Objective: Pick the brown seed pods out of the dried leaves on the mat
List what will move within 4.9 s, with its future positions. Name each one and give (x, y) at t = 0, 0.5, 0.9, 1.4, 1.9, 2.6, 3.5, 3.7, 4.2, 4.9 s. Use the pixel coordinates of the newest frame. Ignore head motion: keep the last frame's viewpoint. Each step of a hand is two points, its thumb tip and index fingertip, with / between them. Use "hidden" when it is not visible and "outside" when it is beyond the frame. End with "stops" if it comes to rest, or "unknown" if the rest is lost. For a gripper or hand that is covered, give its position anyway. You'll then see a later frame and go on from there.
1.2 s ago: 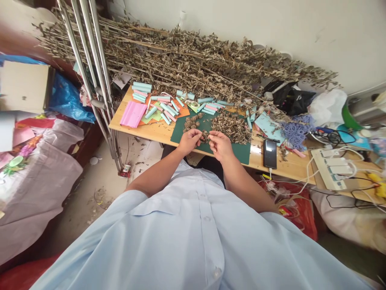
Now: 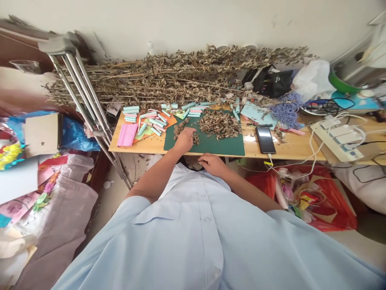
small dried leafy sprig: hidden hidden hidden hidden hidden hidden (231, 127) (234, 126) (231, 126) (202, 140)
left hand: (193, 134)/(197, 131) (191, 133)/(195, 129) (187, 129)/(192, 125) (194, 138)/(194, 130) (202, 145)/(201, 132) (202, 140)/(202, 136) (196, 137)/(197, 140) (196, 137)/(197, 140) (195, 137)/(196, 139) (200, 137)/(201, 136)
right hand: (201, 162)/(198, 162) (201, 163)/(198, 163) (203, 164)/(199, 163) (202, 164)/(198, 165) (203, 165)/(199, 166) (225, 139)/(228, 132) (231, 126)/(229, 129) (233, 125)/(232, 127) (229, 125)/(226, 128) (203, 141)/(202, 143)

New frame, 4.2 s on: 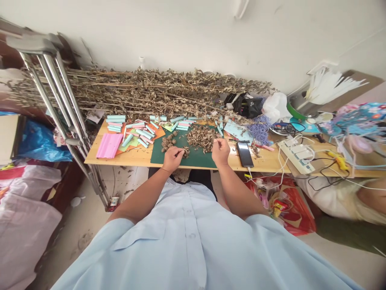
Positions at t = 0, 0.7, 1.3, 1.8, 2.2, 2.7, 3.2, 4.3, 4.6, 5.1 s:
small dried leafy sprig: (217, 142) (190, 154) (184, 153) (185, 152) (186, 152) (188, 152) hidden hidden hidden hidden
left hand: (183, 151)/(184, 153) (188, 152)/(189, 150) (187, 159)/(185, 162) (186, 157)/(185, 160) (187, 156)/(185, 160) (184, 152)/(183, 157) (180, 148)/(181, 146) (184, 156)/(188, 150) stops
right hand: (214, 141)/(212, 143) (191, 156)/(190, 157) (185, 153)/(185, 154) (186, 150)/(188, 152) (188, 148)/(191, 151) (193, 149)/(195, 151) (191, 171)/(190, 170) (208, 136)/(210, 132) (213, 134)/(212, 134) (215, 138)/(214, 138)

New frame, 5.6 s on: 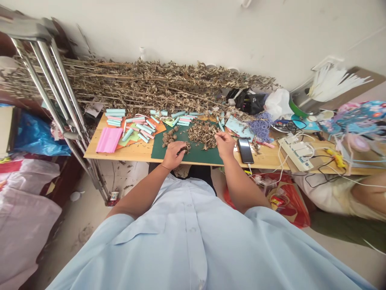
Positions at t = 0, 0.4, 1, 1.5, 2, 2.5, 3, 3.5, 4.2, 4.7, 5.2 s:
small dried leafy sprig: (217, 135) (202, 142) (188, 147) (189, 147) (193, 148) (193, 149) (191, 150) (190, 148) stops
left hand: (184, 151)/(187, 146) (187, 150)/(187, 144) (190, 148)/(187, 149) (189, 150)/(186, 147) (180, 145)/(181, 143) (180, 146)/(183, 144) (181, 148)/(182, 142) (189, 150)/(188, 146) (186, 149)/(185, 151) stops
right hand: (216, 135)/(217, 135) (204, 143)/(206, 139) (190, 149)/(191, 146) (191, 147)/(193, 145) (194, 147)/(197, 147) (193, 150)/(196, 149) (192, 151)/(194, 150) (191, 150)/(190, 149) (188, 151)/(189, 147) stops

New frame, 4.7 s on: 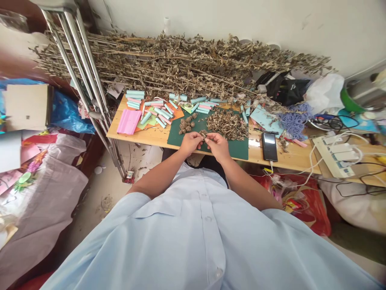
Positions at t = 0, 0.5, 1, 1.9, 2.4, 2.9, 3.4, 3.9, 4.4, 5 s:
right hand: (205, 139)/(207, 136) (205, 137)/(206, 133) (205, 137)/(207, 132) (209, 137)/(209, 130) stops

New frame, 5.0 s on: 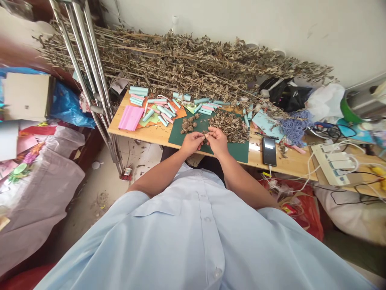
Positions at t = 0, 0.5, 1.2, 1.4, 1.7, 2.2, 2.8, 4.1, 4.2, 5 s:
right hand: (205, 134)/(208, 129) (205, 135)/(207, 129) (208, 130)/(209, 128) (208, 131)/(209, 129) (206, 134)/(208, 129) (205, 136)/(206, 128) (210, 134)/(212, 131) (208, 159)/(204, 159) (208, 159)/(204, 160) (227, 144)/(226, 142)

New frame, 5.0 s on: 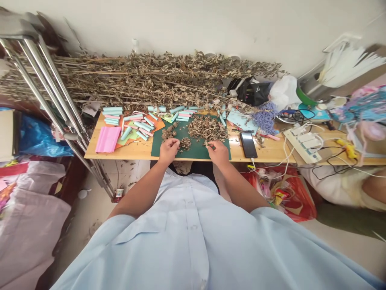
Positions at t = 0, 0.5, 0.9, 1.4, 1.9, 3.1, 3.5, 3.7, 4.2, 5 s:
small dried leafy sprig: (206, 143) (206, 140) (193, 141) (184, 145) stops
left hand: (179, 143)/(180, 144) (179, 144)/(180, 145) (187, 149)/(185, 139) (185, 147)/(185, 146) stops
right hand: (208, 147)/(207, 145) (207, 140)/(207, 139) (196, 141)/(196, 141) (186, 148)/(184, 145) (186, 146)/(186, 146) (184, 146)/(184, 136) (185, 145)/(185, 137) (188, 142)/(188, 135) (187, 140)/(186, 139) (184, 145)/(184, 137)

